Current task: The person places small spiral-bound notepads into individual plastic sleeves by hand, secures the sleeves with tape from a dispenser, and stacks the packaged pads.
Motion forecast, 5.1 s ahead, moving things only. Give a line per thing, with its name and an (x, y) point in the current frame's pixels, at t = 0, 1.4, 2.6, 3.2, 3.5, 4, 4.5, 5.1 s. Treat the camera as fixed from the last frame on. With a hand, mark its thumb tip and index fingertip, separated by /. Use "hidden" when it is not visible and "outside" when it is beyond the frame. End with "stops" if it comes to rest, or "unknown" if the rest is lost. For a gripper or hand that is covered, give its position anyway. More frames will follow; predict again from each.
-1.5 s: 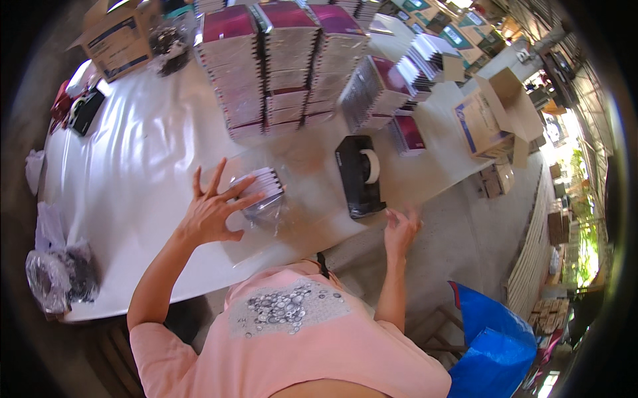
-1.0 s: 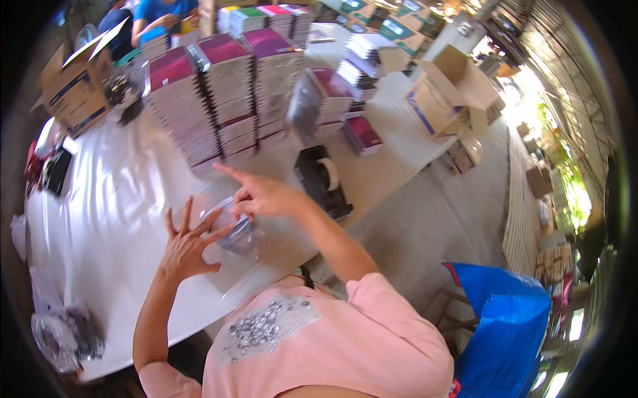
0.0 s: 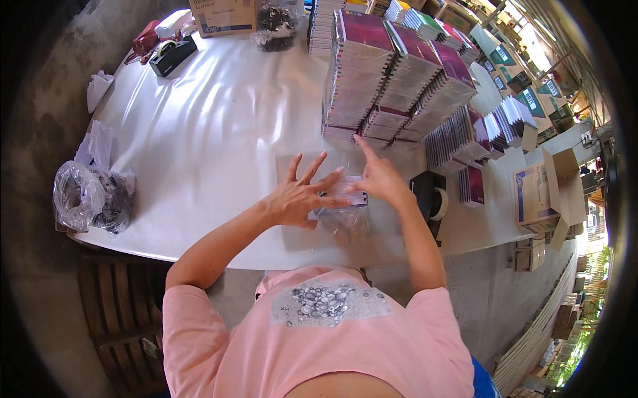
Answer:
left hand: (310, 225)/(347, 203) (334, 163)/(331, 140) (331, 209)/(346, 197) (332, 206)/(345, 195) (331, 205)/(343, 194) (335, 208)/(337, 187) (345, 217)/(356, 186) (318, 228)/(315, 185)
right hand: (360, 189)/(359, 143) (346, 190)/(340, 177) (439, 234)/(442, 230) (435, 257)/(433, 254) (437, 263)/(439, 262) (351, 197)/(340, 208) (343, 210)/(342, 217) (344, 215)/(352, 184)

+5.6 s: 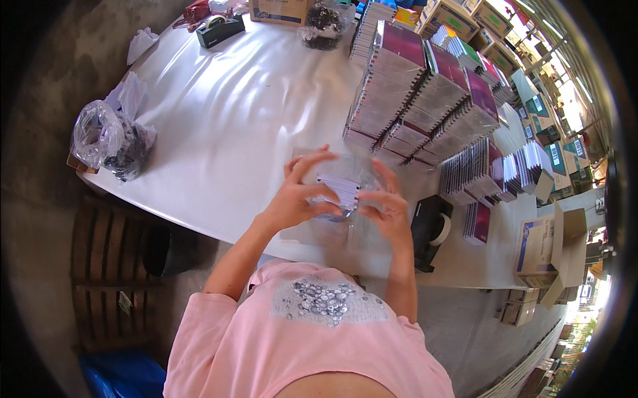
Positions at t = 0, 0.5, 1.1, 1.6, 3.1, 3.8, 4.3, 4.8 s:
left hand: (329, 221)/(334, 188) (310, 238)/(323, 199) (308, 224)/(338, 203) (298, 222)/(335, 202) (290, 220)/(344, 212) (347, 209)/(345, 200) (342, 190)/(341, 177) (332, 194)/(342, 172)
right hand: (357, 219)/(367, 184) (345, 235)/(345, 208) (354, 189)/(351, 183) (436, 231)/(441, 227) (365, 209)/(379, 164) (354, 204)/(379, 174) (342, 196)/(363, 165) (340, 197)/(344, 186)

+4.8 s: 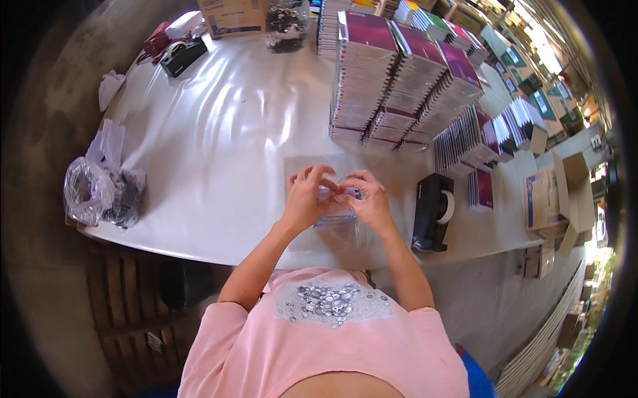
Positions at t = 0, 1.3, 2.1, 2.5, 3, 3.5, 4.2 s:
plastic-wrapped bundle of spiral notepads: (337, 203) (338, 204) (339, 203) (341, 204) (342, 206) (435, 226) (518, 121)
left hand: (330, 197)/(335, 173) (315, 216)/(339, 204) (328, 217)/(334, 194) (324, 226)/(340, 204) (329, 224)/(339, 174) (434, 327)/(480, 314) unknown
right hand: (339, 198)/(341, 186) (441, 255)/(440, 256) (349, 210)/(339, 217) (337, 216)/(333, 229) (347, 232)/(348, 243) (446, 246)/(446, 219) (521, 133)/(519, 125)

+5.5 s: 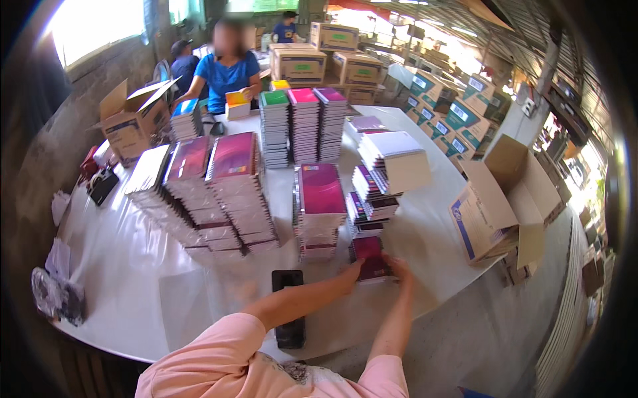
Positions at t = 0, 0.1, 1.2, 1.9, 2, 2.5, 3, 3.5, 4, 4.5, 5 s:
bundle of spiral notepads with maroon and blue covers: (370, 259) (364, 259) (243, 324) (202, 323) (201, 323) (208, 322) (217, 301) (218, 302) (218, 303) (217, 303) (218, 298)
left hand: (371, 263)/(357, 269) (358, 258)/(351, 265) (227, 336)/(234, 333) (204, 348)/(187, 300) (208, 344)/(190, 300) (211, 341)/(195, 309) (202, 329)/(184, 314) (201, 331)/(183, 314) (184, 319)/(178, 301) (182, 316)/(183, 307) (187, 316)/(180, 296)
right hand: (382, 254)/(386, 261) (374, 254)/(379, 262) (270, 329)/(262, 308) (206, 340)/(198, 307) (207, 338)/(200, 308) (209, 345)/(208, 313) (211, 305)/(215, 297) (215, 306)/(218, 299) (214, 307)/(217, 298) (213, 308)/(216, 299) (213, 300)/(215, 295)

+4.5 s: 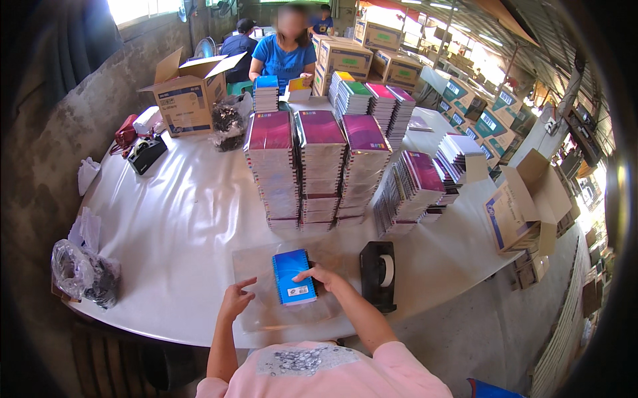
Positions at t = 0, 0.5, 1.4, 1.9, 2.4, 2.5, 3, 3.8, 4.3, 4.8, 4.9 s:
bundle of spiral notepads with maroon and blue covers: (295, 277) (299, 271) (290, 264) (295, 270) stops
clear plastic wrapping sheet: (287, 287) (287, 289) (291, 283) (300, 283) (311, 281) (313, 281) (312, 279) (297, 288) (304, 277) (296, 282) (298, 282)
left hand: (254, 292)/(253, 282) (263, 291)/(254, 270) (305, 295)/(280, 247) (295, 285)/(275, 251) (295, 286)/(292, 268) (294, 287)/(292, 270) (295, 283)/(299, 260) (297, 288)/(302, 264) (295, 286)/(302, 263) (293, 285)/(305, 268) (300, 288)/(305, 267)
right hand: (295, 281)/(292, 273) (301, 272)/(296, 268) (294, 276)/(312, 246) (290, 271)/(308, 246) (330, 292)/(337, 275) (331, 291)/(337, 276) (339, 279)/(343, 268) (304, 302)/(296, 289) (304, 242)/(306, 228) (312, 275)/(284, 262) (316, 272)/(292, 258)

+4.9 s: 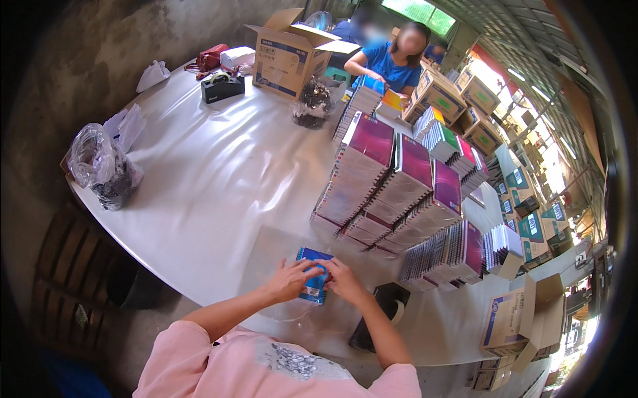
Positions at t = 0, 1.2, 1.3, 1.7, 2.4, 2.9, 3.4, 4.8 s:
bundle of spiral notepads with maroon and blue covers: (313, 276) (310, 277) (309, 277) (308, 275) (310, 275) (310, 276) (311, 274) (303, 286)
clear plastic wrapping sheet: (308, 284) (307, 289) (305, 288) (305, 283) (307, 282) (307, 287) (309, 283) (298, 294)
left hand: (307, 289)/(322, 273) (305, 280)/(307, 263) (304, 281)/(308, 260) (304, 282)/(312, 259) (305, 283)/(313, 259) (306, 284)/(315, 257) (307, 286)/(301, 249) (280, 309)/(305, 282)
right hand: (329, 283)/(316, 260) (313, 280)/(304, 242) (312, 284)/(306, 246) (340, 340)/(355, 333) (369, 357)/(369, 357) (319, 281)/(335, 254) (313, 277)/(331, 264) (319, 304)/(316, 282)

